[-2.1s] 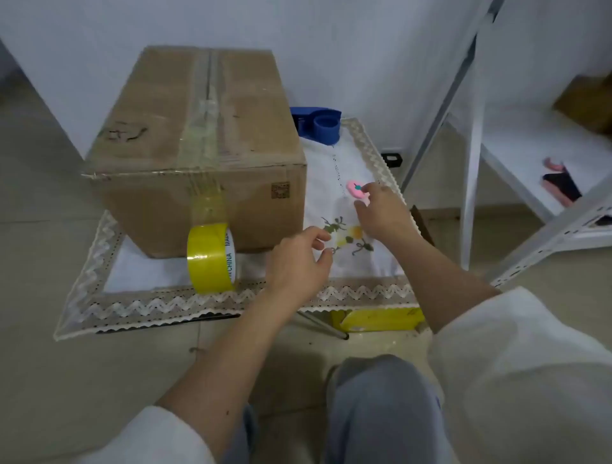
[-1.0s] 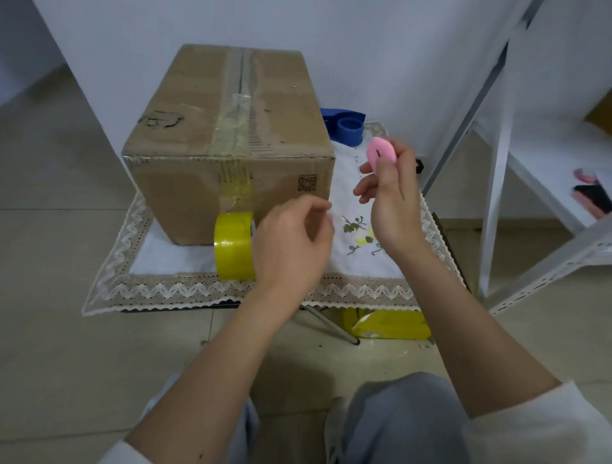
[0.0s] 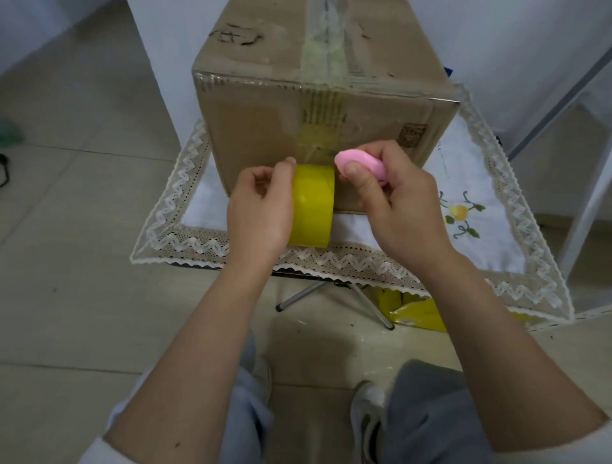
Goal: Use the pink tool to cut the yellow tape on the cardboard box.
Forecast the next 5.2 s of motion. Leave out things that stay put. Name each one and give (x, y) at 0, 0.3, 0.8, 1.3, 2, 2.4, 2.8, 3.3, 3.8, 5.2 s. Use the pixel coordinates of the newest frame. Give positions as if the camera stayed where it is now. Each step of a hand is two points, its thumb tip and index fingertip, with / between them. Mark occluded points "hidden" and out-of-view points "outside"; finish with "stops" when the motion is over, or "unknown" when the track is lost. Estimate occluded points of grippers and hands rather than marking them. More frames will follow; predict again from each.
pink mini box cutter: (361, 165) (351, 165) (352, 149) (325, 152) (316, 154) (317, 155) (308, 157) (324, 155) (337, 152) (362, 168)
left hand: (285, 155)/(286, 174) (301, 157)/(306, 188) (314, 165)/(288, 162) (313, 172)/(294, 165) (310, 175)/(296, 215) (311, 174)/(299, 213) (310, 172)/(298, 212) (311, 172)/(301, 210) (314, 159)/(305, 204) (302, 154)/(306, 162)
right hand: (348, 163)/(349, 159) (337, 163)/(338, 159) (338, 147)/(340, 141) (311, 154)/(314, 145) (304, 158)/(311, 147) (306, 157)/(316, 148) (300, 140)/(313, 139) (318, 141)/(329, 136) (323, 152)/(330, 144) (353, 156)/(364, 158)

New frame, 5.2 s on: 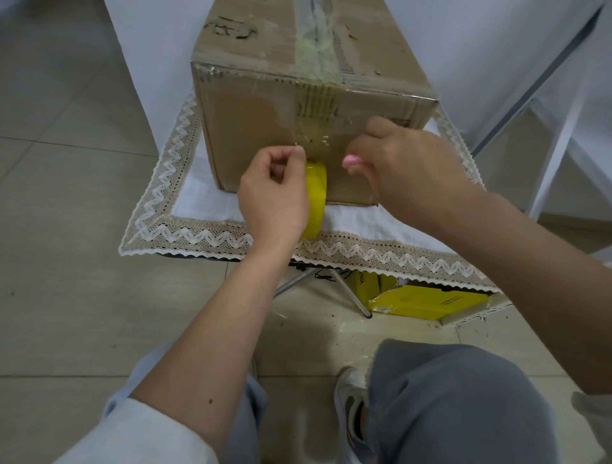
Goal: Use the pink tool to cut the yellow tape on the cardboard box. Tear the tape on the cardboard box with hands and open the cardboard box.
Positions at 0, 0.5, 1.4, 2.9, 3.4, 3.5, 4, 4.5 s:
pink mini box cutter: (353, 161) (354, 159) (463, 175) hidden (457, 209) stops
roll of yellow tape: (312, 200) (314, 206) (427, 217) (425, 193) stops
left hand: (298, 146)/(301, 154) (282, 144)/(290, 160) (440, 199)/(438, 178) (375, 128)/(382, 121) (259, 138)/(268, 150) (267, 143)/(273, 152) (304, 151)/(274, 146) (300, 146)/(280, 143)
right hand: (346, 148)/(355, 152) (346, 155)/(349, 151) (465, 171)/(462, 163) (485, 106)/(478, 108) (340, 141)/(345, 149) (335, 144)/(342, 152) (329, 149)/(339, 152) (325, 144)/(341, 156)

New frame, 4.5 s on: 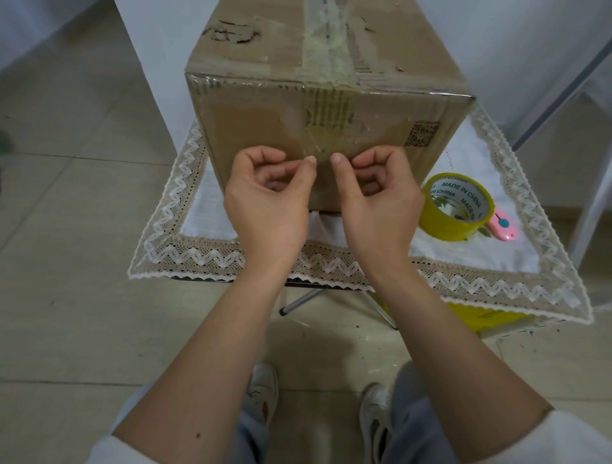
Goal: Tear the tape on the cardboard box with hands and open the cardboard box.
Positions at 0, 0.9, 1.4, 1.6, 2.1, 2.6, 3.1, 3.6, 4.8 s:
left hand: (311, 157)/(286, 156) (324, 104)/(312, 64) (323, 119)/(308, 75) (322, 122)/(305, 75) (320, 148)/(301, 81) (298, 165)/(304, 78) (305, 136)/(300, 79) (319, 145)/(301, 79) (299, 128)/(308, 81)
right hand: (339, 153)/(358, 166) (344, 100)/(371, 70) (337, 117)/(375, 74) (333, 127)/(377, 74) (327, 143)/(375, 78) (319, 138)/(372, 81) (311, 150)/(370, 81) (312, 151)/(370, 81) (347, 131)/(368, 83)

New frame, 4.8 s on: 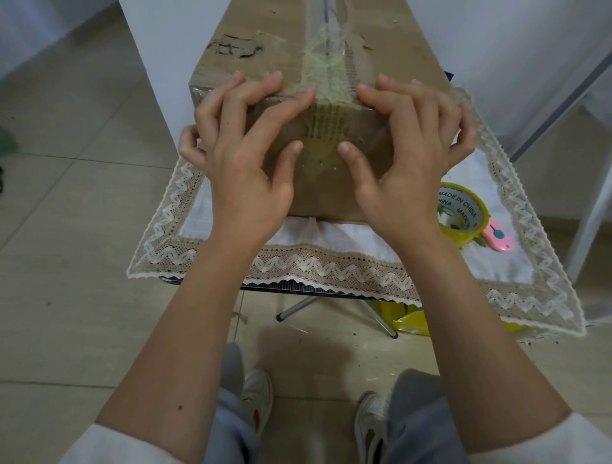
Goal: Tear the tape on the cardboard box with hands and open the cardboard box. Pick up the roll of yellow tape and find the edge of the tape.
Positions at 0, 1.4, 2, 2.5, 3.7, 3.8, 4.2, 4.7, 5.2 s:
roll of yellow tape: (461, 214) (461, 214) (461, 214) (476, 221) (496, 186) (492, 185) (481, 186) (478, 188) (476, 182)
left hand: (296, 137)/(305, 92) (299, 186)/(300, 92) (380, 194)/(400, 122) (481, 243)/(492, 216) (512, 206)/(498, 164) (508, 208)/(493, 166) (506, 203)/(482, 163) (495, 220)/(501, 169) (494, 206)/(485, 160)
right hand: (343, 140)/(364, 94) (354, 183)/(370, 91) (453, 191)/(482, 133) (543, 209)/(534, 212) (554, 176)/(503, 186) (535, 170)/(497, 184) (507, 182)/(507, 177) (502, 198)/(493, 172) (506, 197)/(511, 167)

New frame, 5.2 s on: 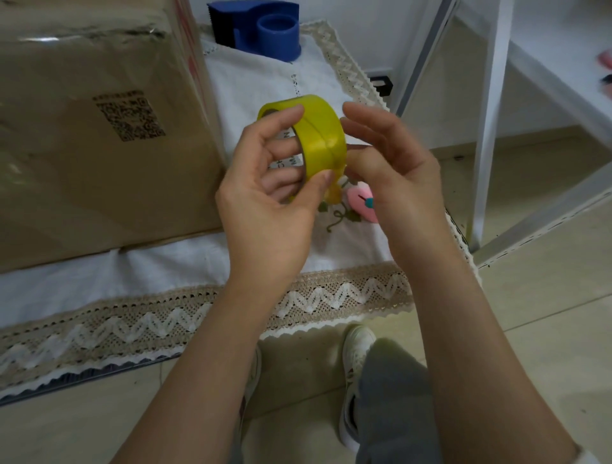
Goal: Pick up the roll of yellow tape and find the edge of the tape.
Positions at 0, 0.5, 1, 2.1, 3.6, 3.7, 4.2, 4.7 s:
left hand: (335, 175)/(297, 113) (335, 174)/(297, 114) (326, 169)/(285, 119) (336, 178)/(297, 107) (333, 189)/(309, 110) (335, 187)/(310, 107) (335, 187)/(304, 108) (336, 186)/(299, 102)
right hand: (350, 156)/(343, 114) (345, 145)/(346, 130) (346, 138)/(339, 145) (322, 158)/(311, 133) (329, 174)/(316, 148) (328, 162)/(314, 147) (322, 157)/(308, 158) (331, 156)/(312, 147)

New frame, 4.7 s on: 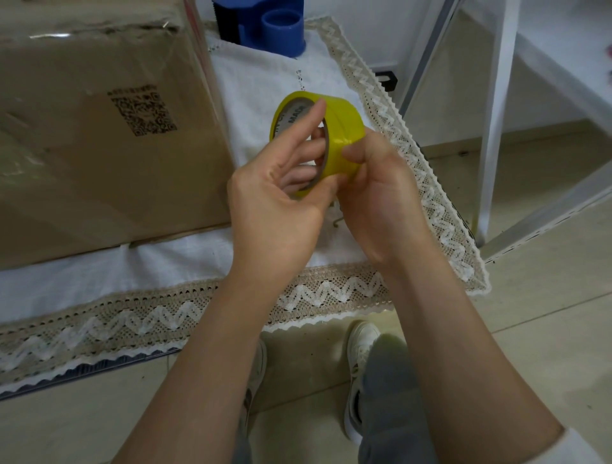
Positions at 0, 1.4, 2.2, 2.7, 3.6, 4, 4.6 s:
roll of yellow tape: (318, 143) (304, 147) (316, 132) (313, 141) (280, 138) (283, 129) (296, 127)
left hand: (342, 181)/(307, 97) (305, 145)/(295, 95) (320, 164)/(301, 99) (328, 168)/(307, 104) (322, 153)/(279, 104) (324, 150)/(294, 101) (333, 164)/(294, 91)
right hand: (338, 151)/(319, 142) (369, 127)/(360, 136) (368, 131)/(367, 108) (362, 136)/(357, 139) (343, 145)/(335, 145) (339, 149)/(360, 116) (350, 132)/(350, 125)

